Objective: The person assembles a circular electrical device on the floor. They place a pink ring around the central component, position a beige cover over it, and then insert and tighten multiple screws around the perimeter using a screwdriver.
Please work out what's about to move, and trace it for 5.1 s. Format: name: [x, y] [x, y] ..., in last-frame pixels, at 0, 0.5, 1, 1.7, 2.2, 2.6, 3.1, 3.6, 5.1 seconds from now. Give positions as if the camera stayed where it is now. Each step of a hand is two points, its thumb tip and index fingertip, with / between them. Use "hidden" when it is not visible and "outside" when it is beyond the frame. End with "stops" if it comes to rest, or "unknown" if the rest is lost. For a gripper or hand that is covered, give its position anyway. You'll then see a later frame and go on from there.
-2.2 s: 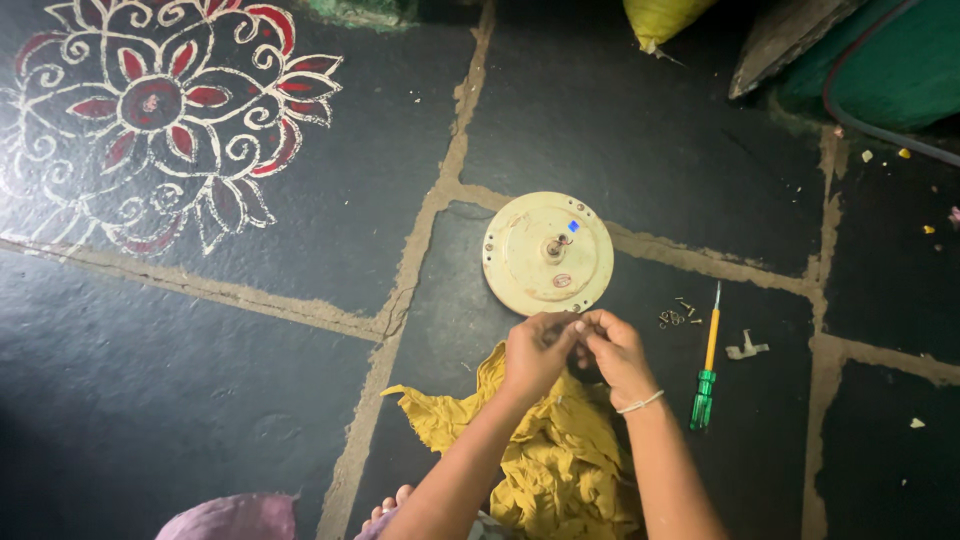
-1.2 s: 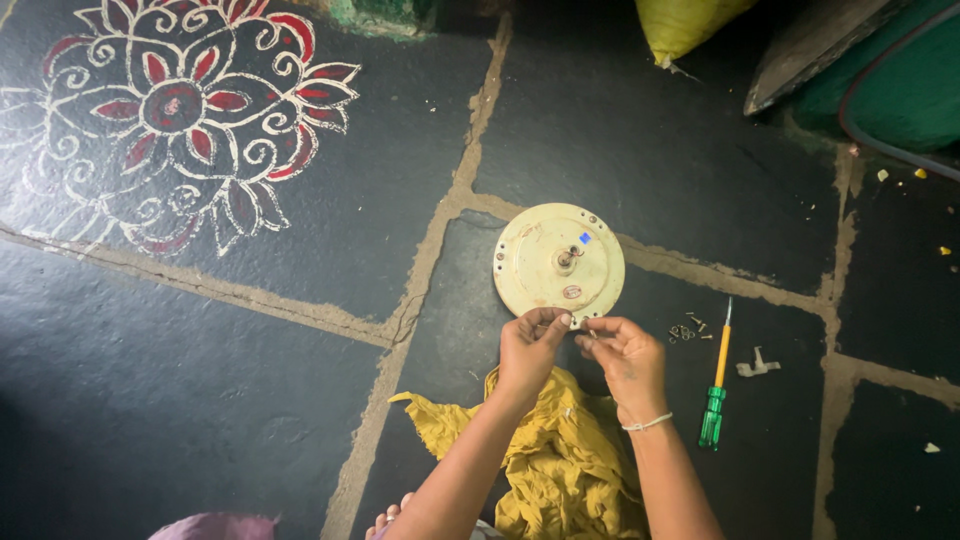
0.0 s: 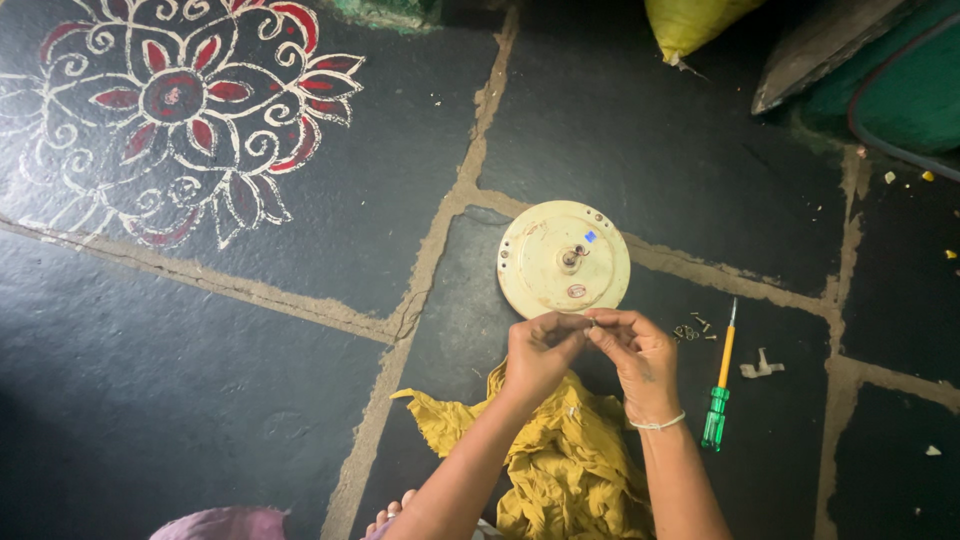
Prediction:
left hand: [582, 334]/[588, 323] [588, 329]/[591, 319] [585, 332]/[586, 321] [544, 332]/[492, 287] stops
right hand: [594, 332]/[598, 320] [601, 334]/[602, 320] [601, 331]/[601, 317] [608, 320]/[605, 314] [594, 317]/[611, 321] [598, 317]/[612, 318] [603, 324]/[608, 312] [598, 314]/[609, 318] [700, 343]/[714, 320]

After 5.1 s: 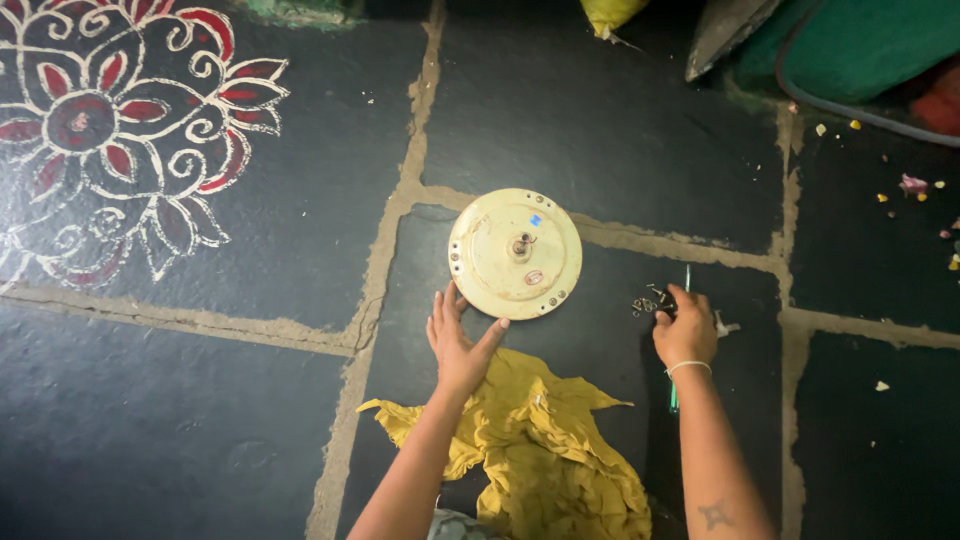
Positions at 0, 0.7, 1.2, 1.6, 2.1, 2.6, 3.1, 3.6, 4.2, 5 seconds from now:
small metal screw: hidden [627, 327] [639, 312] [603, 305] [530, 328] [510, 331] [491, 333] [536, 317] [487, 323] [492, 318]
left hand: [505, 324]/[450, 284] [578, 363]/[575, 358] [588, 353]/[595, 344] [570, 329]/[566, 328] [541, 321]/[546, 324] [540, 323]/[546, 324] [540, 321]/[549, 318] [471, 306]/[442, 290] [488, 313]/[483, 298] [488, 314]/[486, 297]
right hand: [659, 313]/[669, 289] [614, 329]/[621, 318] [632, 322]/[634, 312] [603, 312]/[599, 302] [559, 323]/[553, 314] [554, 325]/[550, 316] [549, 327]/[549, 314] [574, 314]/[574, 305] [548, 318]/[549, 314] [533, 315]/[559, 315]

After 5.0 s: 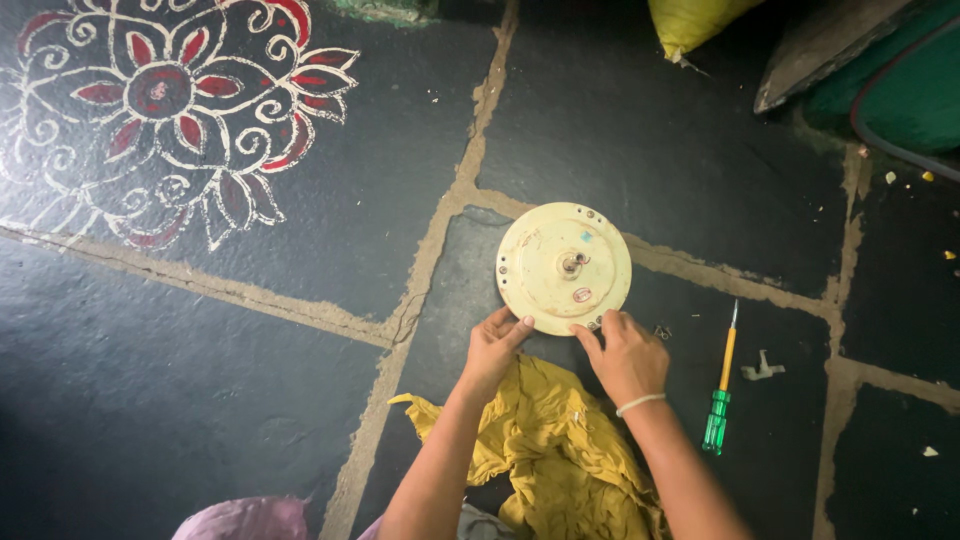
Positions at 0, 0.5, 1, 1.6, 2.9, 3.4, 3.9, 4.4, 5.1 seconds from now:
small metal screw: [594, 324] [598, 324] [596, 324] [598, 317] [620, 243] stops
left hand: [531, 319]/[529, 303] [534, 320]/[532, 304] [536, 321]/[531, 303] [537, 319]/[533, 303] [519, 307]/[513, 299] [510, 304]/[512, 301] [524, 310]/[516, 301] [570, 333]/[566, 318] [565, 322]/[570, 321]
right hand: [577, 327]/[604, 330] [587, 331]/[601, 321] [591, 325]/[601, 321] [593, 323]/[601, 316] [603, 320]/[625, 318] [654, 327]/[659, 321] [666, 335]/[673, 332] [596, 335]/[593, 337] [585, 336]/[584, 326]

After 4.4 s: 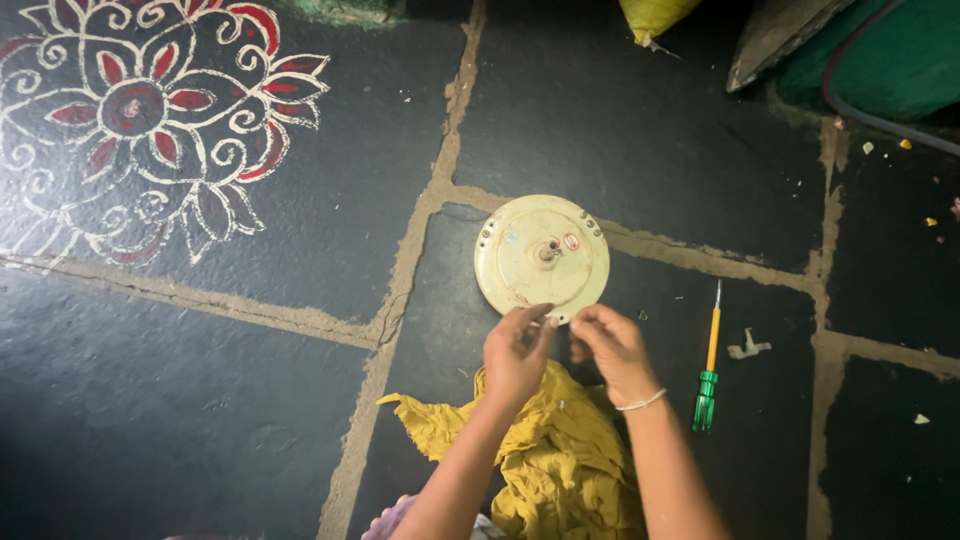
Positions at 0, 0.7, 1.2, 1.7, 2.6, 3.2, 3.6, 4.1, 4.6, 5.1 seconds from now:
left hand: [550, 325]/[546, 310] [545, 313]/[551, 313] [553, 317]/[557, 312] [552, 316]/[554, 311] [554, 323]/[558, 318] [496, 310]/[472, 301] [508, 318]/[505, 305] [517, 321]/[510, 310] stops
right hand: [578, 325]/[576, 327] [565, 327]/[565, 316] [560, 326]/[566, 315] [569, 323]/[568, 314] [566, 323]/[565, 308] [587, 318]/[581, 315] [577, 321]/[572, 319] [572, 317]/[583, 320] [576, 320]/[581, 315] [574, 312]/[580, 312]

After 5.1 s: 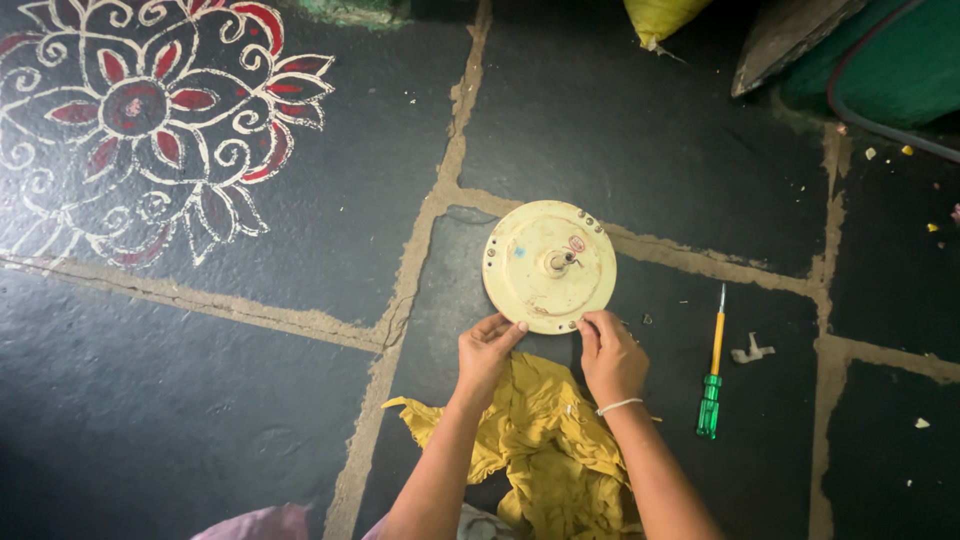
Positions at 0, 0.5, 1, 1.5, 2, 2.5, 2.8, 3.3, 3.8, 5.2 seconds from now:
small metal screw: hidden hidden hidden hidden hidden hidden [658, 337] [573, 328] stops
left hand: [523, 326]/[517, 314] [523, 325]/[518, 313] [522, 324]/[515, 314] [520, 326]/[509, 334] [579, 345]/[571, 342] [579, 345]/[572, 343] [579, 346]/[572, 343] [570, 338]/[574, 334] [560, 328]/[564, 330] [511, 321]/[498, 307]
right hand: [580, 317]/[587, 317] [580, 318]/[591, 320] [657, 330]/[654, 316] [652, 326]/[662, 327] [668, 333]/[669, 326] [659, 331]/[663, 331] [658, 336]/[664, 339] [580, 333]/[576, 333] [582, 333]/[575, 323] [584, 330]/[584, 324]

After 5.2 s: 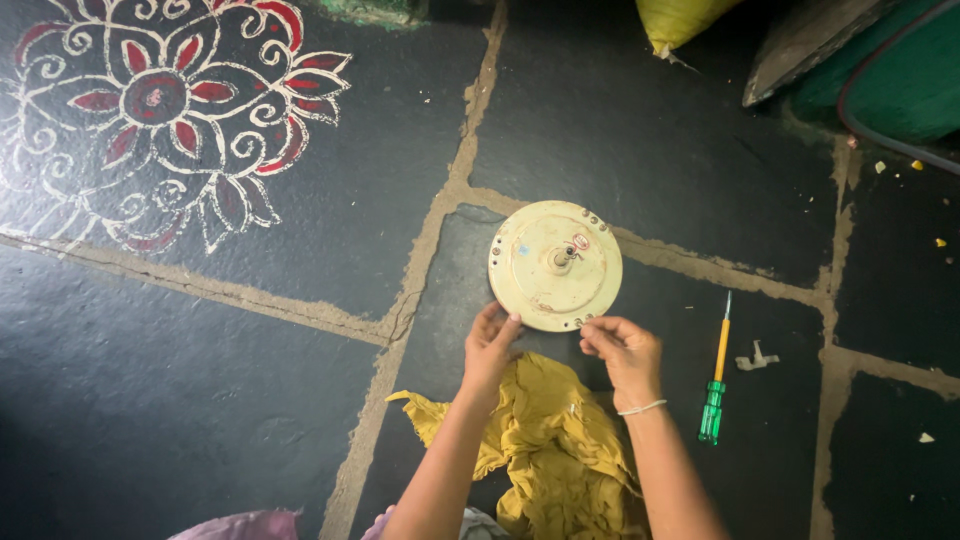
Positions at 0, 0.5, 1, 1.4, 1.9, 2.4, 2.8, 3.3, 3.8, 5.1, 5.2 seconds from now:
small metal screw: [582, 322] [571, 328] [570, 327] [566, 323] [571, 328] [576, 326] [574, 326] [573, 323] [574, 323] [598, 308] [598, 308]
left hand: [516, 317]/[504, 303] [523, 324]/[514, 316] [525, 326]/[515, 316] [524, 325]/[514, 317] [526, 326]/[516, 316] [526, 326]/[516, 317] [528, 327]/[517, 318] [529, 328]/[519, 319] [528, 326]/[518, 319] [626, 352]/[633, 347] [617, 354]/[628, 346]
right hand: [588, 329]/[589, 323] [571, 330]/[576, 327] [567, 328]/[573, 328] [559, 322]/[575, 328] [568, 324]/[576, 324] [564, 333]/[581, 328] [571, 328]/[579, 323] [569, 320]/[580, 325] [570, 321]/[582, 324] [672, 335]/[672, 328] [670, 335]/[672, 328]

